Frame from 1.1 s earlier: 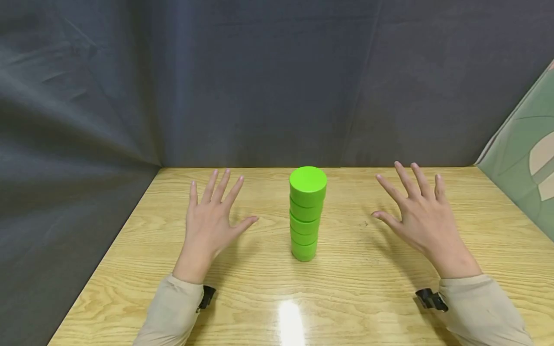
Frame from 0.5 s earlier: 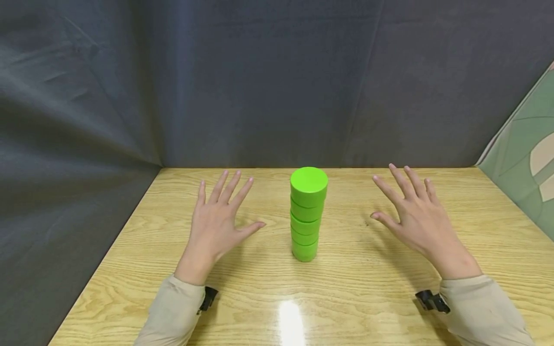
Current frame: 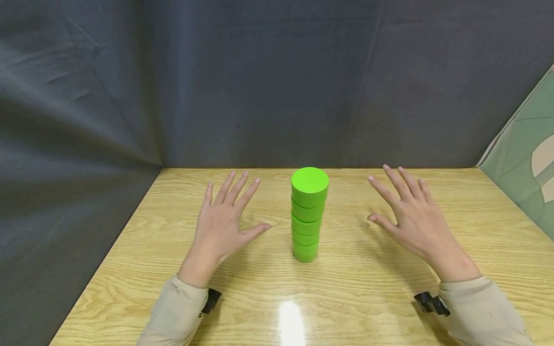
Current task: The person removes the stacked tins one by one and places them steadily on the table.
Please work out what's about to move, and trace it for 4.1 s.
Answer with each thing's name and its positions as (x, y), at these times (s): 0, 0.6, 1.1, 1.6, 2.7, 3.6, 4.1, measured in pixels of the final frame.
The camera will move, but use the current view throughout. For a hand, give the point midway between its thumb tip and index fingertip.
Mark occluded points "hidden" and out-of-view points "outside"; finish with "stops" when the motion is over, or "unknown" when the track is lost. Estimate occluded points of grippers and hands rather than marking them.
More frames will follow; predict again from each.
left hand: (270, 202) (276, 205) (281, 207) (282, 206) (296, 206) (310, 204) (311, 204)

